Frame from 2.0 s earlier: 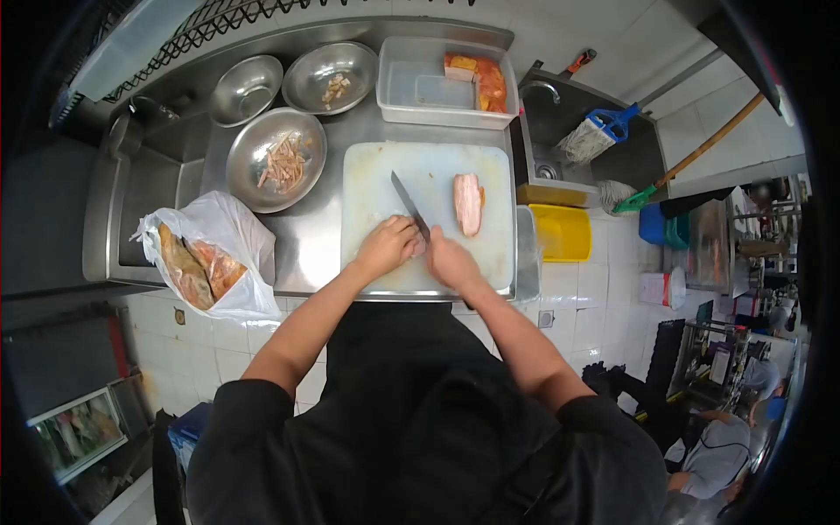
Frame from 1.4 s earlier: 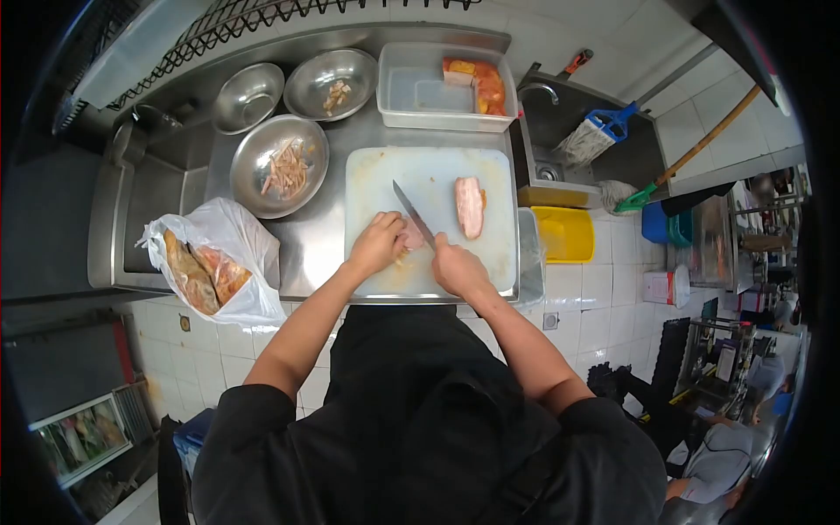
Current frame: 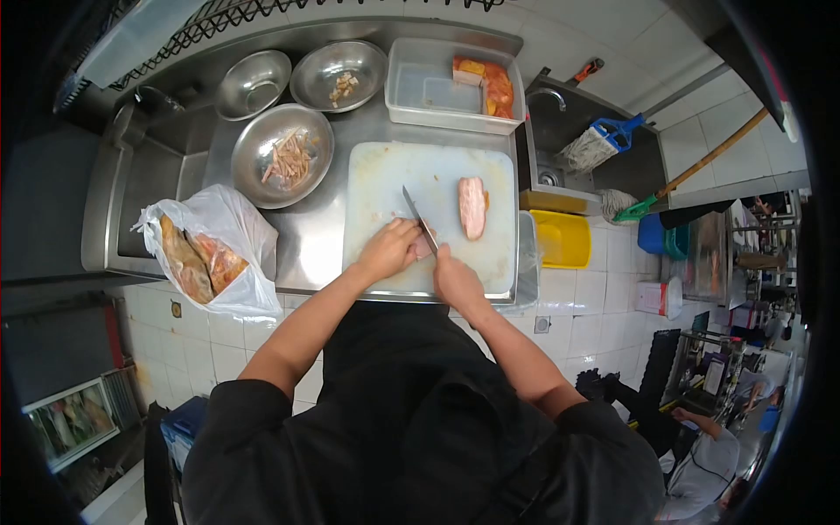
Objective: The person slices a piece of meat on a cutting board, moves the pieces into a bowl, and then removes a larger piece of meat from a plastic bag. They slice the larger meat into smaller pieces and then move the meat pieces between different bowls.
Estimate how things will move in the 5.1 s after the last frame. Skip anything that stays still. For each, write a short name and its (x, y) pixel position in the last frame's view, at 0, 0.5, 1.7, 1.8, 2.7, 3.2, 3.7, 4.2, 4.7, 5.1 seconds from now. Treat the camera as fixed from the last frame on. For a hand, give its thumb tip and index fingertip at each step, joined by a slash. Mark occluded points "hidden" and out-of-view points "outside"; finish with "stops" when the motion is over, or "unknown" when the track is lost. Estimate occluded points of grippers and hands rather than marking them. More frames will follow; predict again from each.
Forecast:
steel cleaver with dark handle: (424, 228) (416, 220) (415, 227) (415, 230) (406, 222) (396, 202) (401, 209) (402, 213) (406, 212) (414, 228)
bunch of pink pork strips: (421, 244) (411, 236) (416, 246) (417, 246) (409, 236) (408, 237) (408, 238) (405, 236) (406, 234) (427, 226)
left hand: (413, 246)/(418, 229) (402, 233)/(408, 216) (409, 247)/(411, 230) (409, 248)/(412, 231) (397, 233)/(401, 224) (397, 239)/(405, 228) (396, 234)/(402, 225) (391, 233)/(399, 225) (392, 224)/(396, 221) (384, 250)/(385, 240)
right hand: (443, 266)/(444, 256) (442, 256)/(440, 242) (434, 259)/(434, 232) (431, 265)/(435, 242) (434, 252)/(431, 223) (419, 230)/(416, 209) (425, 235)/(424, 213) (425, 237)/(424, 224) (424, 237)/(428, 217) (433, 263)/(435, 248)

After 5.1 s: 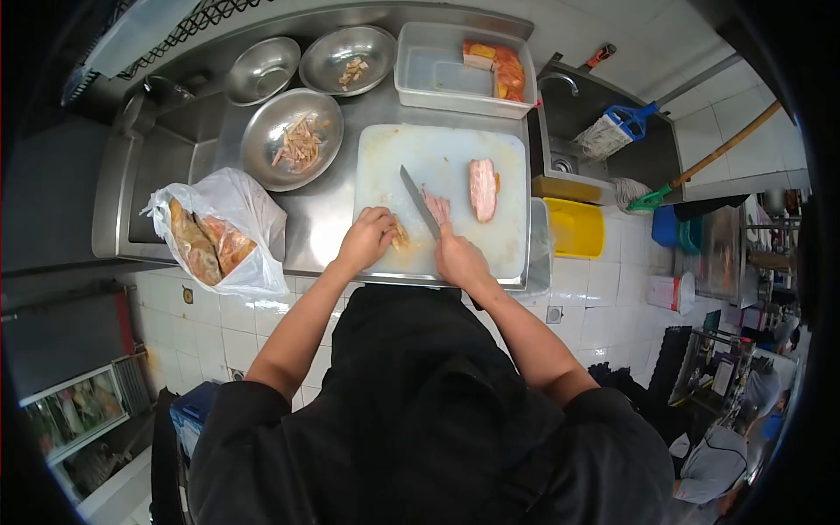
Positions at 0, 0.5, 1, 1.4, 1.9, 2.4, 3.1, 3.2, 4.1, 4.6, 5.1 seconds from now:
steel cleaver with dark handle: (424, 210) (395, 204) (396, 207) (391, 200) (394, 212) (388, 207) (385, 204) (387, 204) (428, 199) (466, 225) (443, 246)
small pork trimmings: hidden hidden hidden hidden hidden hidden hidden hidden (361, 180) (390, 177) (387, 179)
left hand: (393, 231)/(394, 222) (397, 231)/(397, 221) (393, 231)/(394, 223) (393, 228)/(395, 220) (391, 227)/(393, 220) (382, 227)/(388, 222) (381, 230)/(384, 224) (380, 227)/(385, 224) (361, 186)/(360, 182) (391, 187)/(387, 176) (442, 215)/(411, 187)
right hand: (442, 245)/(445, 230) (418, 236)/(419, 225) (416, 230)/(419, 217) (411, 233)/(414, 222) (403, 241)/(414, 231) (402, 236)/(409, 226) (397, 234)/(404, 219) (399, 228)/(405, 215) (432, 226)/(442, 202) (471, 244)/(473, 248) (442, 254)/(450, 259)

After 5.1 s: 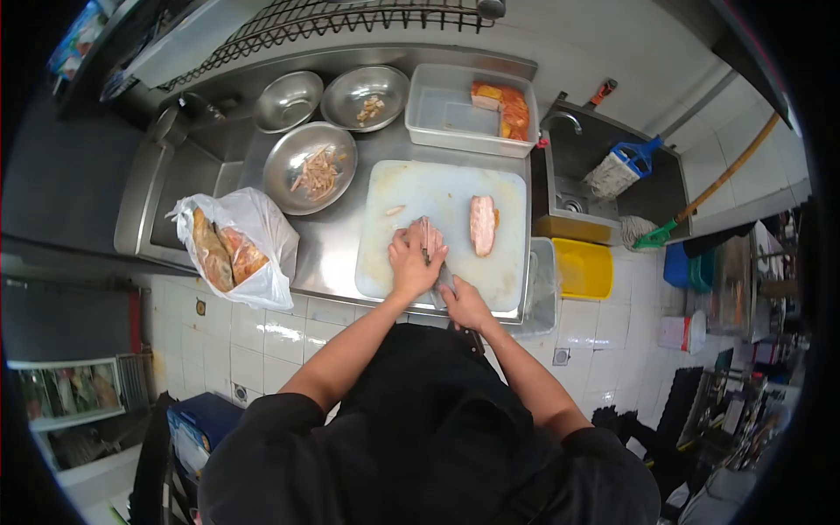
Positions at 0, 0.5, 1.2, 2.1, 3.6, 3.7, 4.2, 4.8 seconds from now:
steel cleaver with dark handle: (442, 277) (382, 228) (446, 238) (426, 224) (492, 293) (482, 289) (455, 273) (471, 282)
bunch of pink pork strips: (427, 238) (334, 182) hidden hidden hidden hidden hidden hidden
small pork trimmings: (394, 210) (394, 210) (425, 244) (424, 248) (454, 274) (455, 275) (446, 274) (440, 273)
left hand: (442, 247)/(415, 219) (349, 174)/(331, 162) (420, 246)/(424, 240) (418, 251)/(419, 249) (449, 273)/(449, 265) (447, 272)/(449, 265) (440, 272)/(441, 267) (432, 270)/(429, 250)
right hand: (440, 285)/(448, 290) (378, 235)/(387, 232) (461, 271)/(466, 265) (432, 250)/(440, 244) (506, 324)/(510, 315) (497, 322)/(501, 313) (475, 301)/(477, 293) (482, 300)/(483, 290)

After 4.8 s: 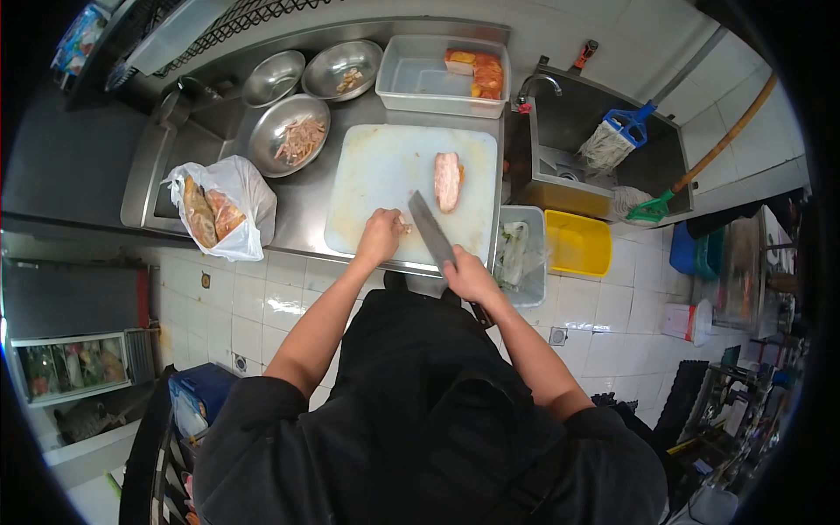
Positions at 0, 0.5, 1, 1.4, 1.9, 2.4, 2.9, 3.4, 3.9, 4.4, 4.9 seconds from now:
steel cleaver with dark handle: (436, 239) (422, 243) (387, 136) (448, 210) (485, 234) (437, 225) (411, 238) (412, 225) (389, 202) (382, 195) (380, 187)
thick slab of pork belly: (448, 181) (448, 181) (448, 181) (448, 181) (414, 210) (404, 214) (386, 204) (383, 206) (384, 211) (386, 211) (383, 199)
small pork trimmings: (404, 228) (395, 213) (343, 82) hidden hidden hidden hidden hidden hidden hidden hidden
left hand: (399, 227)/(396, 208) (400, 215)/(393, 200) (345, 77)/(337, 72) (425, 136)/(432, 125) (389, 212)/(402, 193) (392, 222)/(389, 192) (383, 183)/(384, 178) stops
right hand: (447, 258)/(450, 248) (427, 257)/(429, 253) (398, 160)/(407, 157) (449, 243)/(458, 243) (488, 261)/(494, 260) (447, 257)/(454, 252) (419, 256)/(428, 253) (416, 258)/(425, 253) (394, 237)/(403, 232) (389, 233)/(395, 227) (387, 223)/(395, 217)

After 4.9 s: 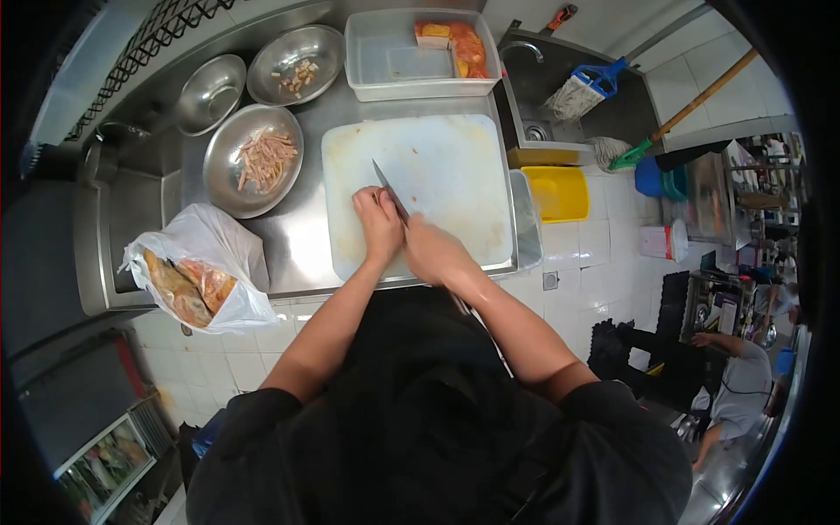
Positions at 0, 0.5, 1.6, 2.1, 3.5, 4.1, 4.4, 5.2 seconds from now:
steel cleaver with dark handle: (398, 205) (397, 207) (437, 221) (414, 239) (412, 199) (487, 211) stops
thick slab of pork belly: (391, 211) (393, 215) (387, 216) (388, 221) (351, 185) stops
thin slice of pork belly: hidden hidden (441, 187) (441, 187) (441, 187) (441, 187) (441, 187) (452, 207)
left hand: (385, 190)/(379, 187) (384, 192)/(377, 190) (387, 229)/(377, 203) (386, 231)/(385, 208) (397, 219)/(399, 204) (384, 205)/(390, 196) (395, 211)/(389, 195) (435, 196)/(444, 185)
right hand: (419, 246)/(421, 234) (420, 248)/(423, 240) (455, 257)/(461, 245) (433, 277)/(439, 267) (433, 229)/(434, 218) (494, 230)/(496, 225) (494, 233)/(497, 228) (491, 244)/(497, 239)

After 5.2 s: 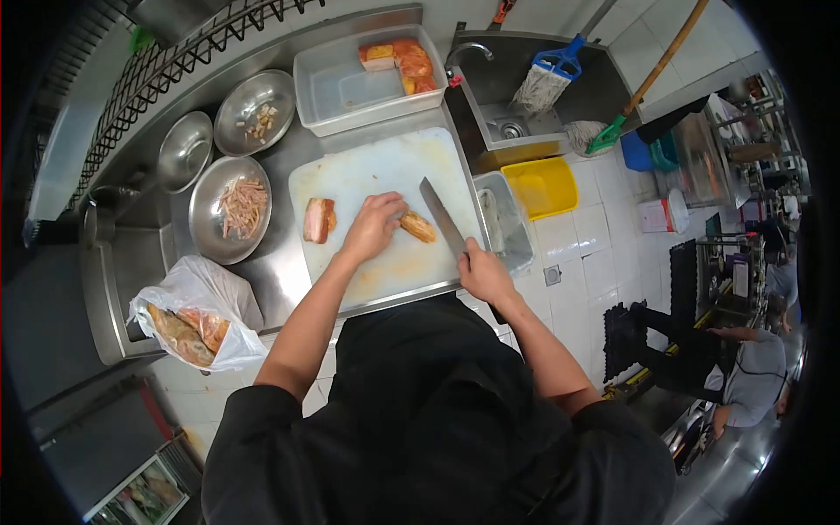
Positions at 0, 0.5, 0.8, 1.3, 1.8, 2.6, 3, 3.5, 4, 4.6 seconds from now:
steel cleaver with dark handle: (448, 227) (438, 232) (414, 210) (407, 210) (411, 217) (400, 213) (410, 212) (403, 227) (393, 203) (417, 228)
small browned pork end chunk: (359, 239) (358, 240) (358, 240) (358, 240) (358, 240) (358, 240) (358, 240) (358, 240) (373, 241) (390, 242)
left hand: (398, 218)/(405, 205) (413, 221)/(413, 216) (410, 223)/(411, 216) (407, 223)/(409, 218) (400, 220)/(404, 215) (397, 226)/(401, 220) (381, 226)/(383, 214) (398, 236)/(401, 231) (384, 235)/(386, 230) (378, 244)/(379, 235)
right hand: (461, 255)/(468, 249) (463, 262)/(465, 254) (444, 234)/(445, 229) (438, 244)/(439, 233) (438, 239)/(437, 224) (427, 244)/(428, 228) (436, 242)/(437, 225) (436, 253)/(434, 243) (422, 231)/(421, 216) (444, 259)/(446, 242)

